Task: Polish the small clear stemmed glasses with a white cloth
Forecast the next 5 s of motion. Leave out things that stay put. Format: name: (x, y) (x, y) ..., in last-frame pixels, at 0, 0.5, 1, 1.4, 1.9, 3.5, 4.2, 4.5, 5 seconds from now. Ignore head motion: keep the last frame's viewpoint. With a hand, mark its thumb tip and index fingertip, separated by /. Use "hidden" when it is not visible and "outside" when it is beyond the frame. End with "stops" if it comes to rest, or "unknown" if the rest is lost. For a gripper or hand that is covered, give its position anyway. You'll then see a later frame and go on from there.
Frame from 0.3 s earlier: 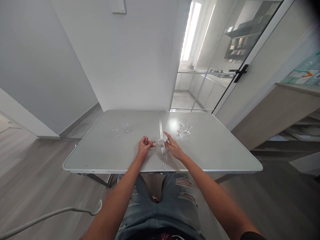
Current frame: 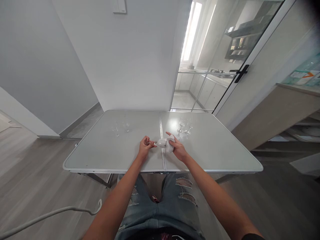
white cloth: (169, 144) (167, 145) (164, 141) (169, 143) (164, 143) (173, 139) (162, 135) (165, 139) (164, 138)
small clear stemmed glass: (161, 143) (160, 144) (159, 142) (161, 141) (159, 143) (157, 137) (161, 137) (159, 136) (160, 140)
left hand: (154, 142)/(148, 143) (154, 141)/(148, 143) (155, 141)/(148, 143) (154, 141)/(148, 143) (155, 142)/(148, 143) (149, 138)/(144, 141) (159, 143)/(159, 145) (158, 142)/(156, 146) (160, 145)/(158, 152)
right hand: (170, 140)/(167, 133) (167, 142)/(164, 134) (166, 143)/(164, 133) (171, 139)/(169, 131) (166, 142)/(163, 135) (173, 143)/(174, 141) (168, 136)/(167, 133) (163, 141)/(165, 139) (165, 138)/(165, 136)

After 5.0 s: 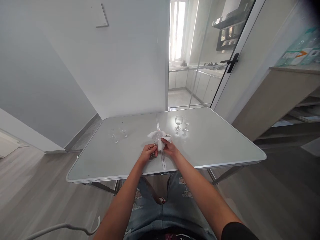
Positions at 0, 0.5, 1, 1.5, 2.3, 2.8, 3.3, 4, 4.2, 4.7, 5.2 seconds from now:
white cloth: (161, 139) (163, 137) (167, 145) (160, 140) (159, 143) (160, 141) (160, 143) (159, 140) (162, 135) (162, 137) (160, 139)
right hand: (162, 139)/(161, 136) (162, 141)/(162, 132) (163, 149)/(160, 142) (157, 139)/(162, 136) (157, 142)/(157, 140) (160, 138)/(158, 137) (157, 141)/(158, 133) (156, 139)/(154, 137) (159, 133)/(157, 133) (163, 133)/(162, 134) (163, 132)/(159, 137)

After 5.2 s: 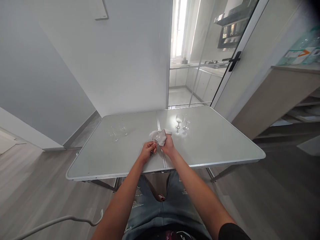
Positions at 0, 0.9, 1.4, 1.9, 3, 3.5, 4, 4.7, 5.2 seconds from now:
white cloth: (161, 137) (153, 144) (156, 146) (155, 145) (156, 145) (161, 140) (163, 139) (156, 139) (156, 139)
small clear stemmed glass: (158, 139) (151, 136) (151, 134) (149, 133) (162, 134) (158, 138) (156, 137) (153, 141) (153, 141)
left hand: (156, 143)/(156, 148) (155, 144)/(155, 146) (155, 143)/(155, 140) (152, 141)/(153, 139) (153, 143)/(154, 139) (152, 142)/(150, 141) (152, 142)/(150, 142) (150, 140)/(147, 141) (150, 140)/(148, 141)
right hand: (163, 131)/(160, 135) (153, 147)/(148, 139) (155, 149)/(151, 142) (154, 147)/(150, 140) (156, 147)/(152, 141) (158, 140)/(157, 139) (164, 139)/(164, 138) (156, 143)/(154, 142) (157, 143)/(155, 142)

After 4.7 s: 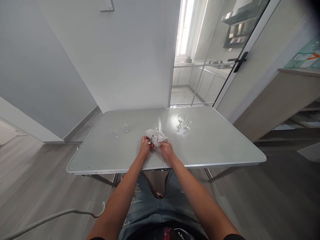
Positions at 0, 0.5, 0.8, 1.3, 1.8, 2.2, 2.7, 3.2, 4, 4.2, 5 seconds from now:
white cloth: (157, 137) (157, 138) (158, 138) (156, 140) (161, 138) (171, 135) (158, 140) stops
small clear stemmed glass: (154, 139) (154, 140) (154, 139) (155, 136) (155, 131) (148, 134) (143, 138) (142, 138) (141, 137) (144, 137) (146, 133)
right hand: (157, 141)/(155, 140) (158, 141)/(156, 140) (160, 140)/(158, 139) (158, 142)/(156, 140) (162, 138)/(161, 136) (170, 137)/(169, 134) (160, 140)/(160, 137) (158, 142)/(156, 138) (158, 141)/(156, 136) unknown

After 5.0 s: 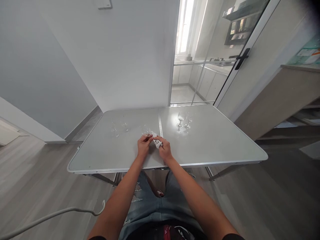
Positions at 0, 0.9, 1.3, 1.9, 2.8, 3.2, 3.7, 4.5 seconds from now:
white cloth: (157, 141) (157, 144) (155, 146) (194, 139) (197, 132) (197, 132) (197, 131) (166, 142)
small clear stemmed glass: (146, 132) (148, 133) (150, 135) (201, 127) (197, 122) (196, 122) (196, 122) (195, 124)
right hand: (159, 145)/(153, 139) (154, 143)/(152, 140) (155, 140)/(154, 142) (196, 128)/(195, 128) (196, 126)/(196, 125) (195, 125)/(196, 125) (195, 126)/(198, 124) (172, 129)/(170, 134)

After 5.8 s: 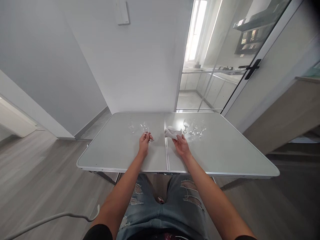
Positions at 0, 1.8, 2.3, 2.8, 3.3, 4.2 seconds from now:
white cloth: (173, 134) (176, 137) (179, 139) (180, 137) (176, 138) (167, 139)
small clear stemmed glass: (145, 129) (162, 136) (160, 135) (164, 137) (166, 144) (163, 140)
left hand: (148, 133)/(150, 135) (159, 140)/(160, 140) (158, 139)/(160, 141) (161, 141)/(162, 141) (163, 146)/(163, 147) (158, 139)/(152, 141)
right hand: (178, 135)/(179, 134) (175, 137)/(175, 137) (184, 133)/(182, 138) (194, 129)/(189, 130) unknown

